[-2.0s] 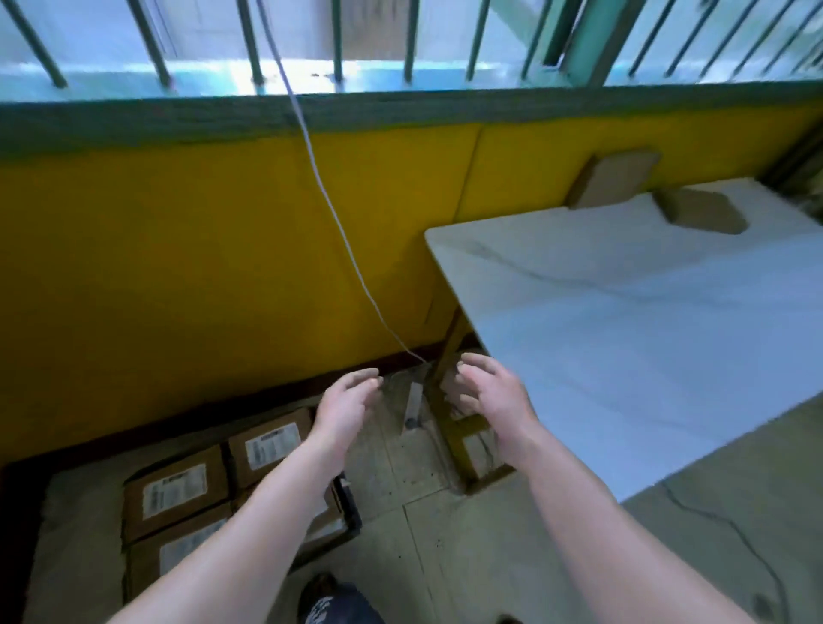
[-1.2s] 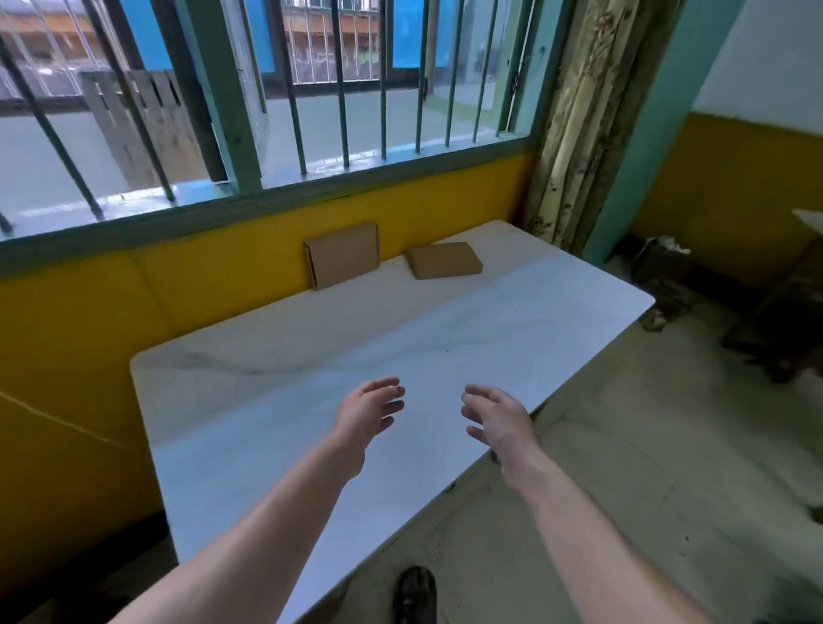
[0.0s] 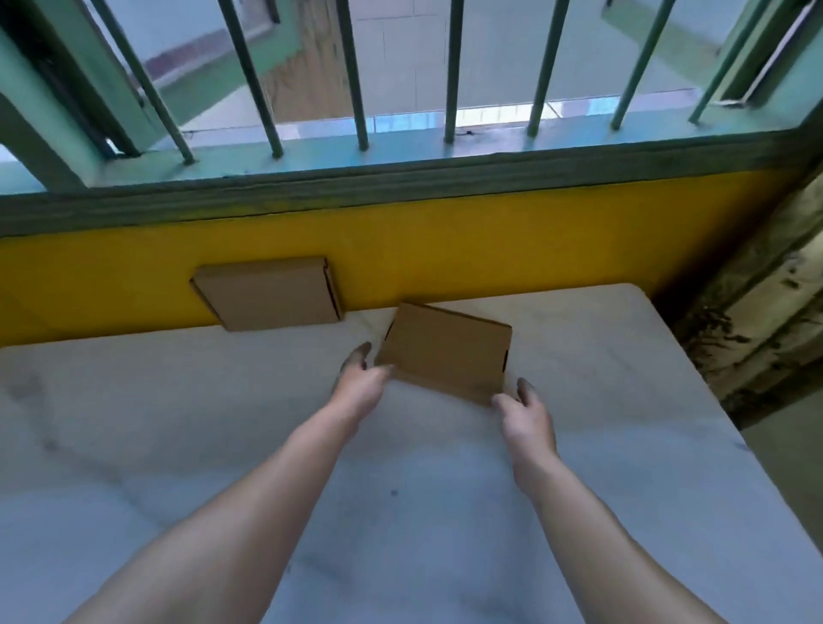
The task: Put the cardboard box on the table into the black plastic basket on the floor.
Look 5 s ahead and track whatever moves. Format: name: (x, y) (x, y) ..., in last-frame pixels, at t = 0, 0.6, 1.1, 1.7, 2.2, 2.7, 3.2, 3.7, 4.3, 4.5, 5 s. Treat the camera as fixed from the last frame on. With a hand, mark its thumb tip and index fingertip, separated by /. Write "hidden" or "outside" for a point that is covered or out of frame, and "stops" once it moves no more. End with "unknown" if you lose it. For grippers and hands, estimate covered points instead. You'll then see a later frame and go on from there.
cardboard box with red-circled shipping label: (445, 351) (411, 380) (319, 408) (235, 427) (190, 395) (82, 530) outside outside outside outside outside
left hand: (390, 361)/(368, 341) (347, 404)/(341, 387) (155, 420)/(191, 415) (24, 474)/(69, 404) outside outside outside outside outside outside outside
right hand: (496, 393)/(518, 378) (473, 416)/(487, 395) (406, 409)/(389, 398) (331, 414)/(326, 367) (333, 398)/(321, 311) (165, 486)/(164, 439) outside outside outside outside outside

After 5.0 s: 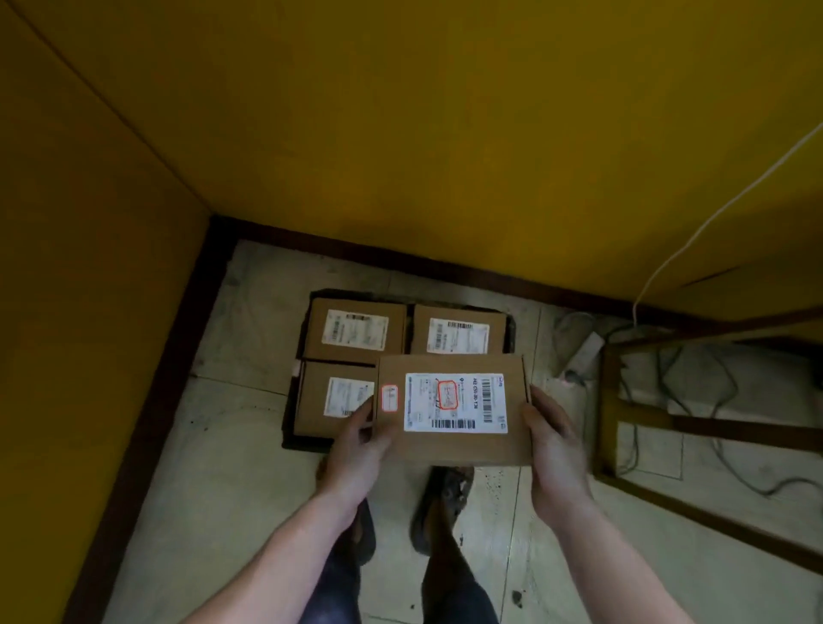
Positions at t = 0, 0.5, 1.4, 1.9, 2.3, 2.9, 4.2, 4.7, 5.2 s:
cardboard box with red-circled shipping label: (451, 408) (465, 336) stops
left hand: (400, 418)/(394, 398) (431, 334)/(432, 338) (455, 348)/(451, 341) (739, 464)/(744, 448) outside outside outside outside outside
right hand: (524, 404)/(527, 387) (515, 342)/(514, 331) (553, 361)/(550, 346) outside outside outside outside outside outside

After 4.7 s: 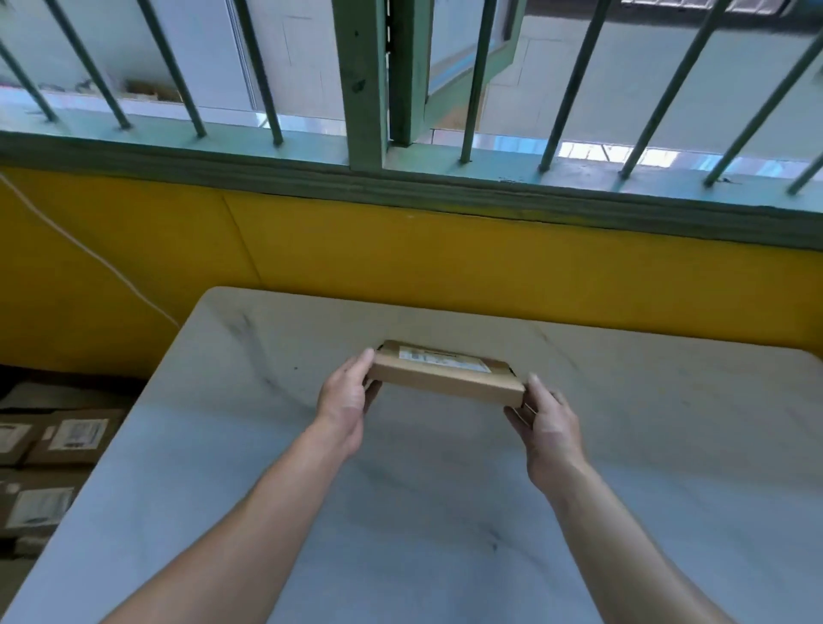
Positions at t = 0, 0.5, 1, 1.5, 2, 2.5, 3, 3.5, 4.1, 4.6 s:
cardboard box with white shipping label: (446, 372) (384, 457) (425, 511) (209, 576) outside outside outside outside outside outside
left hand: (373, 352)/(381, 352) (230, 533)/(259, 463) outside/(131, 523) outside outside outside outside outside outside outside
right hand: (527, 378)/(522, 387) (522, 547)/(509, 494) outside (368, 623)/(350, 533) outside outside outside outside outside (11, 498)/(56, 472)

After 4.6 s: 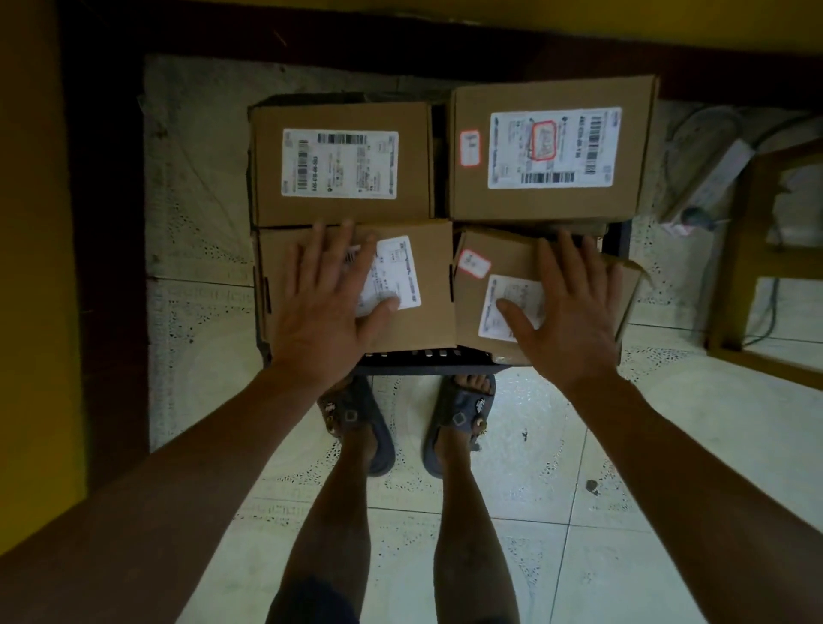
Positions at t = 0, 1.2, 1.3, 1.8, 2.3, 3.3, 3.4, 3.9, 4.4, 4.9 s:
cardboard box with red-circled shipping label: (550, 149) (553, 146) (552, 146) (547, 156) (547, 153) (552, 147) (550, 150) (549, 150) (543, 172) (539, 163)
cardboard box with white shipping label: (356, 288) (355, 297) (355, 297) (355, 297) (357, 282) (353, 270) (353, 272) (353, 280) (351, 287) (354, 288)
small cardboard box with white shipping label: (341, 163) (343, 164) (342, 165) (355, 164) (354, 152) (353, 141) (352, 143) (351, 162) (351, 172) (349, 172)
cardboard box with tilted red-bordered sticker: (543, 301) (542, 318) (542, 318) (542, 318) (542, 318) (542, 274) (541, 272) (535, 298) (535, 298) (533, 291)
left hand: (391, 299)/(364, 235) (375, 211)/(325, 150) (368, 202)/(304, 136) (372, 204)/(317, 136) (411, 209)/(389, 159) (411, 224)/(383, 169) (410, 227)/(383, 176) (417, 213)/(384, 147) (418, 222)/(393, 174) (414, 225)/(390, 181)
right hand: (506, 296)/(547, 239) (510, 213)/(540, 147) (507, 189)/(545, 115) (508, 196)/(533, 135) (494, 190)/(521, 126) (500, 223)/(524, 168) (500, 222)/(523, 172) (495, 195)/(527, 133) (488, 217)/(509, 160) (496, 193)/(511, 150)

